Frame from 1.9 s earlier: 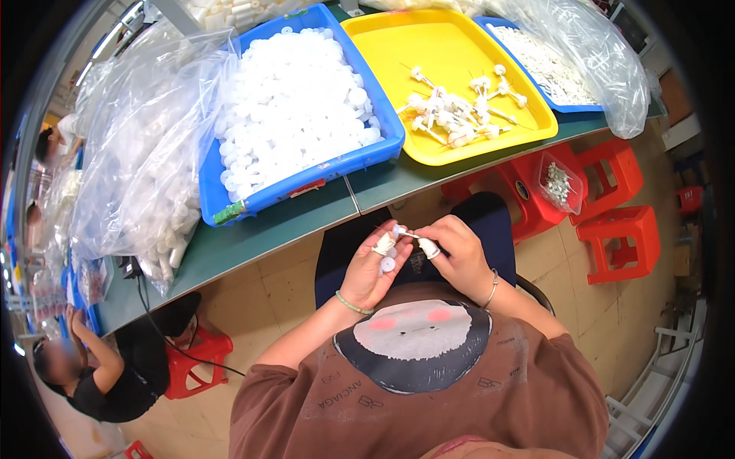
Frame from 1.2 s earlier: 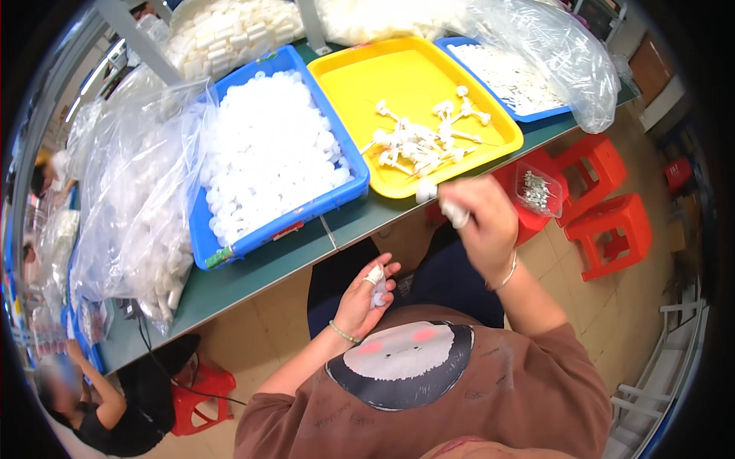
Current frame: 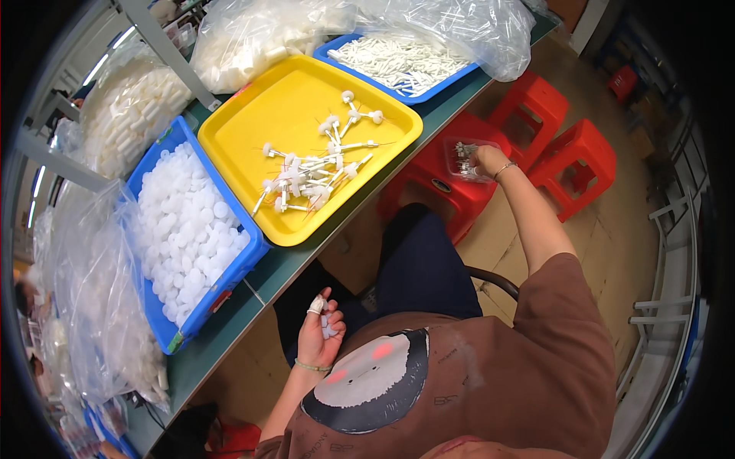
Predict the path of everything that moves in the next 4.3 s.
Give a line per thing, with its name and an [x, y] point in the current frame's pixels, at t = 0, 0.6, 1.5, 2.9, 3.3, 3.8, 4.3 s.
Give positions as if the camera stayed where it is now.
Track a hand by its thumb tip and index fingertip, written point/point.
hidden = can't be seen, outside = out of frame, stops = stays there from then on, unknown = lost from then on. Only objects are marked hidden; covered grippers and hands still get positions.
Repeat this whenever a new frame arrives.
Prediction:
white plastic stem with wires: hidden [479, 151] [346, 300] [349, 307] [348, 300] stops
right hand: [479, 170]/[473, 165] [479, 151]/[478, 150] [362, 299]/[360, 299] [363, 305]/[363, 311] [366, 302]/[364, 301] [364, 303]/[362, 296] [361, 303]/[358, 296]

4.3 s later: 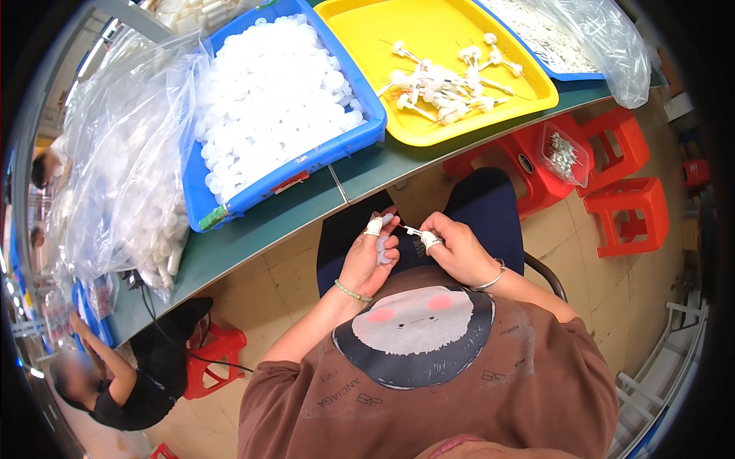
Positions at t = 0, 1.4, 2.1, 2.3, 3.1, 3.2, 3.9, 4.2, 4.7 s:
white plastic stem with wires: [411, 231] [399, 220] [408, 224] [408, 224] [409, 225] [403, 228] [411, 223] [413, 219] [408, 218]
left hand: [375, 217]/[392, 211] [379, 223]/[385, 209] [397, 226]/[408, 218] [398, 227]/[409, 217] [388, 224]/[400, 218] [384, 227]/[395, 221] [389, 224]/[401, 217] [393, 221]/[406, 217] [383, 214]/[398, 213]
right hand: [429, 241]/[428, 233] [426, 240]/[433, 226] [423, 232]/[422, 224] [420, 230]/[422, 231] [456, 214]/[464, 198] [536, 118]/[544, 107] [564, 53]/[559, 47] [458, 216]/[456, 211] [437, 219]/[424, 207]

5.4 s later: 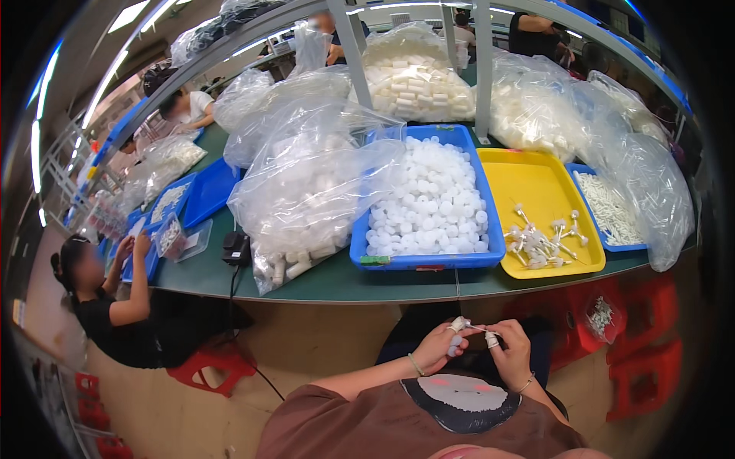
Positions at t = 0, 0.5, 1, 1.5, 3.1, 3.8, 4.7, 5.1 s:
handful of translucent white caps: [455, 343] [453, 343] [451, 346] [450, 347] [467, 354] [454, 360] [457, 348] hidden
white plastic stem with wires: [475, 327] [472, 328] [472, 331] [472, 331] [561, 265] hidden hidden hidden
white plastic stem with red wires: hidden hidden hidden hidden hidden [541, 252] [488, 322] [475, 326]
left hand: [461, 322]/[468, 325] [457, 322]/[467, 324] [457, 323]/[466, 328] [458, 324]/[465, 328] [473, 338]/[482, 338] [465, 342]/[476, 345] [473, 335]/[481, 329] [466, 329]/[471, 325]
right hand: [492, 338]/[492, 329] [490, 337]/[490, 329] [489, 339]/[489, 332] [488, 340]/[489, 332] [574, 281]/[570, 268] [552, 261]/[544, 253] [495, 329]/[493, 327] [479, 336]/[480, 335]

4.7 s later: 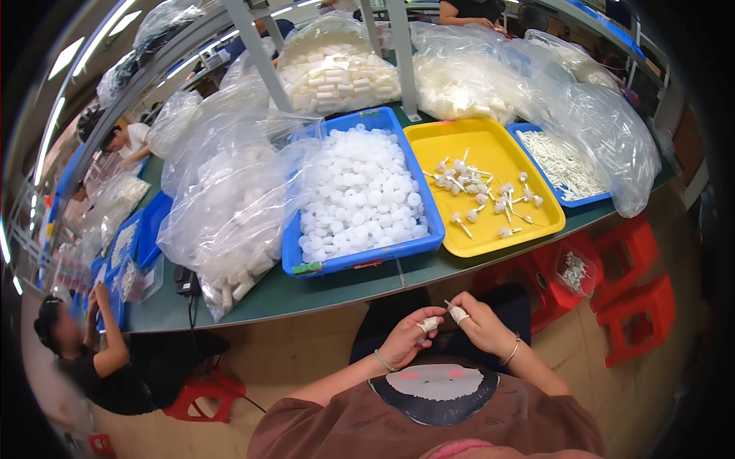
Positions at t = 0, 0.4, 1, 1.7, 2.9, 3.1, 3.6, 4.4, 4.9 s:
handful of translucent white caps: [423, 336] hidden hidden [409, 328] hidden hidden [413, 330] [414, 328] [416, 335]
white plastic stem with red wires: [448, 304] [438, 309] [428, 306] [429, 308] [433, 329] [435, 330] [421, 309] [419, 302] [425, 307]
left hand: [436, 320]/[443, 312] [429, 314]/[434, 309] [415, 306]/[420, 302] [413, 308]/[418, 305] [436, 324]/[444, 320] [437, 325]/[443, 324] [415, 307]/[424, 306] [415, 303]/[421, 302] [418, 308]/[428, 307]
right hand: [457, 310]/[455, 309] [444, 319]/[445, 317] [440, 324]/[444, 321] [444, 316]/[436, 313] [443, 319]/[429, 311] [442, 319]/[429, 312] [452, 322]/[442, 310] [450, 325]/[448, 316] [447, 326]/[443, 315]

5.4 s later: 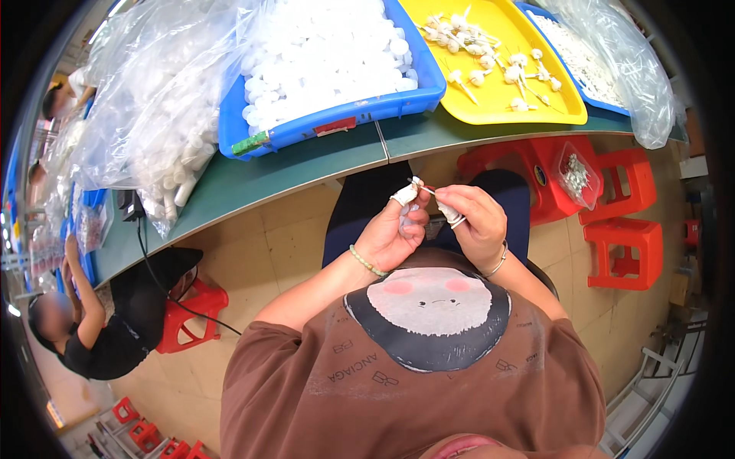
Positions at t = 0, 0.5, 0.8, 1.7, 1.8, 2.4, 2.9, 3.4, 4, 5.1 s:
white plastic stem with red wires: [419, 184] [420, 184] [419, 184] [422, 187] [420, 187] [437, 189] [439, 190] [437, 194] [432, 201] [435, 212]
thin white plastic tube: [432, 193] [431, 193] [429, 190] [405, 184] [403, 186] hidden hidden hidden hidden hidden
left hand: [408, 186]/[421, 186] [410, 189]/[420, 187] [411, 189]/[421, 186] [420, 197]/[428, 192] [421, 199]/[428, 191] [427, 199]/[437, 193] [431, 202]/[437, 199] [433, 206]/[440, 196] [426, 202]/[431, 189] [418, 202]/[418, 195]
right hand: [448, 208]/[442, 194] [451, 207]/[444, 194] [446, 206]/[436, 192] [438, 200]/[443, 193] [435, 201]/[441, 195] [446, 192]/[440, 184] [452, 192]/[450, 186] [450, 192]/[447, 187] [438, 202]/[442, 196] [438, 216]/[439, 208]

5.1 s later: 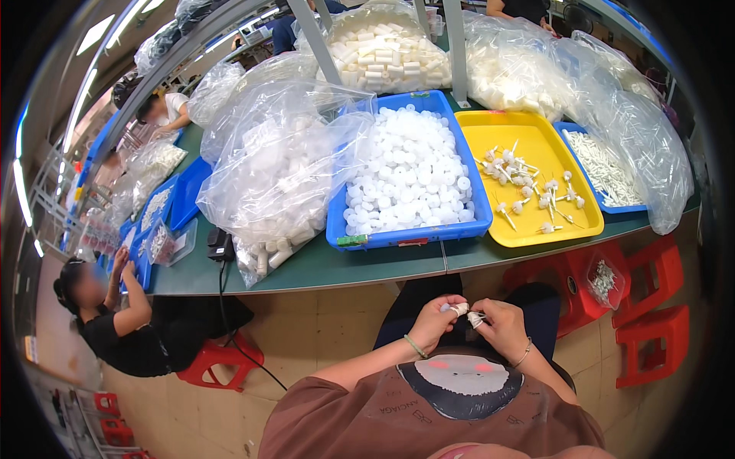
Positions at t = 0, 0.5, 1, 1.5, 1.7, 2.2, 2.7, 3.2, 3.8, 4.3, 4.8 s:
white plastic stem with red wires: [475, 316] [475, 303] [478, 304] [478, 301] [480, 302] [475, 303] stops
left hand: [463, 308]/[464, 302] [450, 300]/[459, 297] [457, 304]/[467, 305] [458, 301]/[465, 296] [455, 298]/[465, 291] [452, 297]/[462, 287] [459, 299]/[465, 290] [465, 303]/[471, 294] [465, 305]/[473, 298] [466, 306]/[474, 303] [463, 304]/[471, 297]

